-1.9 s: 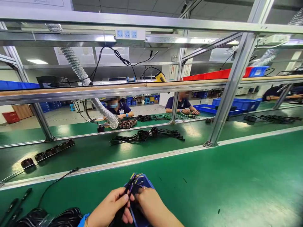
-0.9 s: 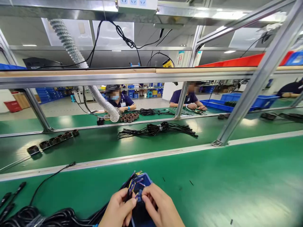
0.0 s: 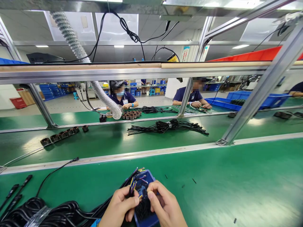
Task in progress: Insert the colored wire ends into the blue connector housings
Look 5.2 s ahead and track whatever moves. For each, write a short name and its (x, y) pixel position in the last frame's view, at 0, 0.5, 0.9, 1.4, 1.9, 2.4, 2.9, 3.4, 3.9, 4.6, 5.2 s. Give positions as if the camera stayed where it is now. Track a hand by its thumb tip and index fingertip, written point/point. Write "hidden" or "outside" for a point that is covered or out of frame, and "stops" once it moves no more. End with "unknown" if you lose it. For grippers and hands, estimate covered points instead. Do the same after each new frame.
bunch of black cables with colored wire ends: (132, 189) (132, 188) (133, 190) (133, 191) (134, 193) (134, 195) (134, 192) (135, 193) (133, 189) (131, 192) (132, 195)
left hand: (141, 196)/(138, 202) (141, 196)/(139, 202) (142, 195)/(141, 202) (142, 195)/(141, 201) (144, 201)/(142, 206) (144, 202)/(143, 207) (143, 200)/(140, 199) (142, 199)/(138, 201) (141, 191)/(140, 196) (141, 193)/(140, 201) (142, 196)/(141, 202)
right hand: (149, 190)/(148, 200) (146, 192)/(143, 200) (145, 191)/(142, 195) (145, 191)/(142, 197) (149, 192)/(141, 184) (148, 195)/(139, 188) (142, 196)/(141, 200) outside (139, 196)/(140, 203) (146, 190)/(146, 186) (143, 195)/(144, 193)

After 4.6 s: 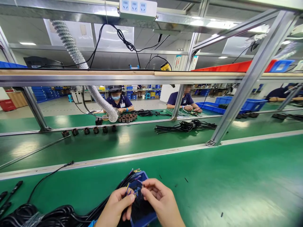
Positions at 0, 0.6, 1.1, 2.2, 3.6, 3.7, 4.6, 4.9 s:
left hand: (137, 192)/(135, 201) (138, 195)/(136, 202) (139, 196)/(134, 201) (138, 197)/(135, 204) (138, 193)/(135, 200) (138, 193)/(135, 200) (138, 195)/(135, 200) (141, 199)/(137, 203)
right hand: (141, 189)/(142, 186) (139, 193)/(139, 192) (142, 192)/(142, 190) (142, 188)/(144, 187) (141, 189)/(141, 189) (141, 189)/(142, 189) (143, 190)/(143, 189) (140, 192)/(141, 192)

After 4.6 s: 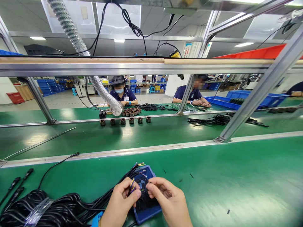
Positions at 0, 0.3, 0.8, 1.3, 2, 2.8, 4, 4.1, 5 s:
right hand: (148, 185)/(147, 183) (145, 186)/(145, 186) (144, 184)/(142, 183) (144, 189)/(139, 191) (147, 216)/(144, 215) (147, 182)/(143, 187) (147, 181)/(143, 180) (148, 181)/(143, 177) (150, 185)/(142, 177)

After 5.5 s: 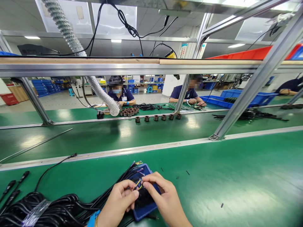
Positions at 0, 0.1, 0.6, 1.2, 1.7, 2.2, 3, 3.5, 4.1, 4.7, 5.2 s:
small black sleeve: hidden hidden hidden hidden hidden (144, 181) (146, 191) (142, 190) (143, 189) hidden hidden
left hand: (141, 191)/(137, 192) (142, 192)/(138, 192) (142, 190)/(135, 190) (137, 181)/(136, 188) (139, 184)/(138, 187) (141, 187)/(138, 190) (143, 192)/(140, 192) (141, 187)/(138, 190) (143, 191)/(141, 193) (140, 185)/(140, 186) (142, 188)/(142, 193)
right hand: (145, 182)/(141, 182) (144, 182)/(140, 183) (141, 190)/(139, 191) (140, 196)/(138, 193) (138, 191)/(137, 195) (146, 182)/(145, 190) (148, 191)/(149, 200) (143, 190)/(144, 197) (146, 188)/(144, 195) (141, 190)/(138, 193) (143, 187)/(140, 192)

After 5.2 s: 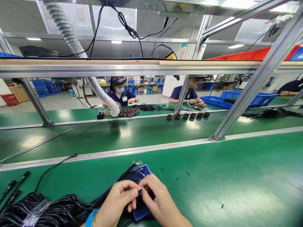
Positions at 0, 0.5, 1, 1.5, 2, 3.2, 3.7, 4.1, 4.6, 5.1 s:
bunch of black cables with colored wire ends: (137, 191) (134, 185) (135, 187) (135, 189) (136, 190) (136, 197) (138, 198) hidden hidden hidden
bunch of black cables with colored wire ends: (130, 169) (130, 169) (130, 169) (130, 169) (130, 169) (130, 169) (130, 169) (124, 177) (132, 188) (130, 174)
left hand: (142, 189)/(141, 193) (137, 182)/(138, 185) (139, 185)/(139, 187) (140, 188)/(140, 190) (140, 188)/(140, 190) (141, 198)/(132, 193) (141, 197)/(133, 195) (117, 195)/(122, 173) (137, 201)/(135, 196) (141, 176)/(139, 184)
right hand: (143, 188)/(140, 192) (136, 192)/(135, 195) (147, 180)/(141, 179) (147, 181)/(143, 182) (146, 184)/(140, 186) (141, 204)/(134, 189) (142, 193)/(137, 196) unknown

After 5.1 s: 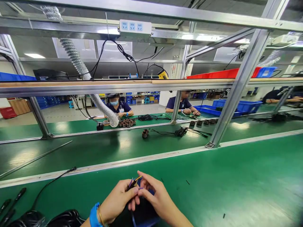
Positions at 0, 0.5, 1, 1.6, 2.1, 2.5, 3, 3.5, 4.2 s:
bunch of black cables with colored wire ends: (132, 185) (135, 195) (132, 185) (133, 187) (134, 191) stops
left hand: (142, 186)/(140, 195) (145, 198)/(141, 210) (139, 196)/(139, 191) (142, 194)/(140, 195) (144, 195)/(141, 199) (143, 195)/(141, 198) (142, 195)/(139, 199) (144, 198)/(141, 201) (144, 196)/(141, 199)
right hand: (138, 190)/(135, 174) (139, 189)/(135, 191) (139, 212)/(136, 203) (138, 199)/(137, 205) (149, 187)/(145, 187) (151, 188)/(147, 189) (150, 185)/(146, 185) (149, 187)/(146, 186) (150, 190)/(146, 189)

